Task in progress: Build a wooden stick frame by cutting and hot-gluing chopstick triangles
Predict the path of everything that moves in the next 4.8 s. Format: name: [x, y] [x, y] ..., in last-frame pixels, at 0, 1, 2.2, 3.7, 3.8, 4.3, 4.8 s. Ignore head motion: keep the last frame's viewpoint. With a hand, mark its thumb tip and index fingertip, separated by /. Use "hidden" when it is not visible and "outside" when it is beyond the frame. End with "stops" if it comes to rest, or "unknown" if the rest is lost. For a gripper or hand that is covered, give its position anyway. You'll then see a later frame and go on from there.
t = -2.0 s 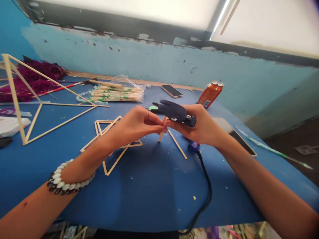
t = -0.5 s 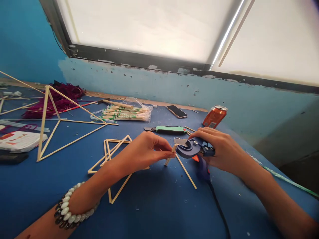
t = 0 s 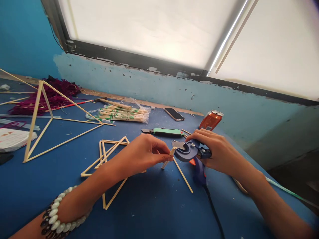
dark blue pipe cutter: [191, 151] [193, 148] [192, 148] [182, 138] [182, 138] [180, 136] [189, 137]
left hand: [176, 160]/[173, 163] [176, 159]/[172, 164] [176, 159]/[174, 163] [178, 151]/[175, 152] [179, 151]/[175, 153] stops
right hand: [197, 151]/[188, 145] [200, 149]/[190, 142] [199, 146]/[196, 144] [191, 144]/[195, 144] [190, 144]/[194, 144] [188, 141]/[193, 141] [204, 134]/[201, 148]

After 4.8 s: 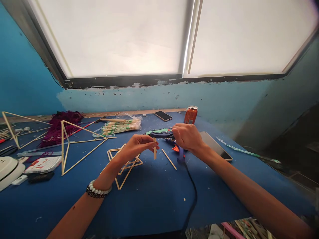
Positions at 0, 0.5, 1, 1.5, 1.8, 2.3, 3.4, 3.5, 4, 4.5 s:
dark blue pipe cutter: [165, 133] [173, 124] [170, 139] [168, 138] [165, 138] [163, 138] [168, 136] [167, 138] [168, 140] [169, 135]
pair of short wooden sticks: [155, 149] [154, 147] [154, 149] [154, 150] [154, 151] [154, 151] [155, 154] [155, 154] [156, 157] [155, 153]
left hand: [158, 144]/[158, 146] [157, 143]/[157, 145] [160, 149]/[157, 149] [158, 149]/[157, 150] [158, 149]/[158, 151] [157, 149]/[159, 148] [159, 149]/[158, 151] [159, 150]/[158, 152] [160, 155]/[161, 154] [159, 152]/[160, 154]
right hand: [171, 129]/[178, 138] [183, 117]/[179, 130] [176, 131]/[178, 137] [174, 131]/[176, 135] [170, 134]/[173, 134] [167, 138]/[173, 133] [173, 134]/[174, 130] [172, 135]/[174, 131] [173, 135]/[174, 132] [176, 130]/[176, 132]

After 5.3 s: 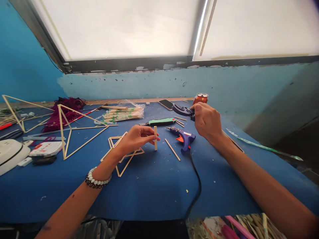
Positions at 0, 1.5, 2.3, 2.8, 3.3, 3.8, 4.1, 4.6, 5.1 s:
dark blue pipe cutter: [185, 111] [183, 113] [187, 111] [186, 110] [187, 108] [187, 108] [187, 110] [185, 116] [183, 118]
pair of short wooden sticks: [156, 138] [157, 139] [170, 136] [172, 138] [171, 137] [170, 138] [167, 139] [169, 148] [167, 146]
wooden chopstick piece: [172, 149] [172, 149] [172, 149] [172, 149] [163, 151] [163, 149] [163, 147] [167, 150] [166, 147]
wooden chopstick piece: hidden hidden [164, 147] hidden hidden hidden hidden [152, 133] [152, 133]
left hand: [161, 138]/[159, 138] [161, 139]/[160, 139] [174, 139]/[166, 147] [173, 141]/[167, 143] [169, 140]/[164, 143] [167, 141]/[165, 143] [175, 136]/[168, 137] [174, 146]/[167, 143] [171, 149]/[167, 145]
right hand: [196, 106]/[190, 114] [196, 107]/[190, 117] [201, 104]/[192, 114] [202, 103]/[193, 115] [202, 102]/[194, 114] [201, 102]/[198, 115] [202, 101]/[194, 115] [202, 104]/[185, 121] [199, 106]/[184, 122]

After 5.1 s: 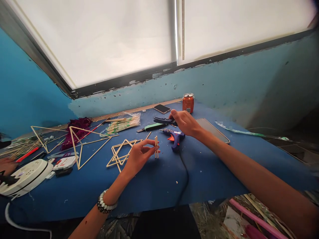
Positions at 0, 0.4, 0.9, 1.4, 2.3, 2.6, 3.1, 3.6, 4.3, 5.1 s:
dark blue pipe cutter: [166, 121] [165, 123] [164, 126] [163, 128] [159, 152] [155, 155] [155, 155] [153, 158] [168, 134] [166, 134]
left hand: [159, 148]/[157, 146] [159, 150]/[159, 146] [157, 149]/[159, 144] [160, 152]/[161, 150] [157, 150]/[162, 148] [157, 152]/[162, 151] [157, 149]/[158, 147] [158, 150]/[158, 149] stops
right hand: [172, 109]/[170, 124] [171, 112]/[170, 126] [169, 115]/[169, 127] [167, 117]/[168, 129] [154, 138]/[154, 138] [152, 140]/[157, 140] [154, 139]/[157, 140] [153, 142]/[156, 142] [168, 121]/[174, 129] [166, 123]/[172, 129]

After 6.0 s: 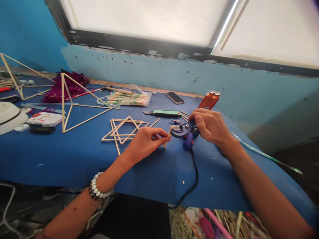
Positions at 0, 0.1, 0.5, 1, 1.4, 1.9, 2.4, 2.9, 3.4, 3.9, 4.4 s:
dark blue pipe cutter: [184, 129] [185, 129] [181, 131] [199, 120] [239, 134] [230, 129] [198, 133] [191, 132] stops
right hand: [195, 116]/[191, 126] [195, 116]/[192, 126] [188, 121]/[188, 125] [215, 110]/[204, 126] [281, 122]/[221, 135] [213, 132]/[212, 127] [193, 137]/[199, 129] [194, 136]/[190, 126] [192, 136]/[187, 126] [192, 135]/[188, 127] [190, 137]/[191, 130]

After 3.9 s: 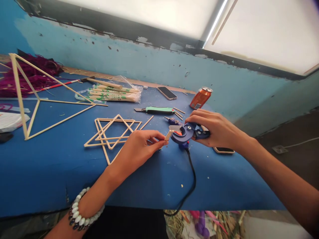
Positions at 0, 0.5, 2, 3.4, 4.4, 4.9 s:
dark blue pipe cutter: [188, 132] [186, 131] [179, 127] [180, 127] [197, 125] [219, 137]
pair of short wooden sticks: [167, 138] [165, 139] [163, 141] [163, 142] [164, 138] [151, 128]
left hand: [169, 142]/[167, 143] [168, 141]/[167, 142] [169, 139]/[166, 142] [171, 140]/[165, 142] [170, 140]/[167, 141] [159, 134]/[157, 136]
right hand: [189, 135]/[185, 126] [187, 137]/[188, 129] [182, 132]/[190, 128] [186, 140]/[191, 130] [216, 122]/[203, 127] [225, 129]/[226, 153]

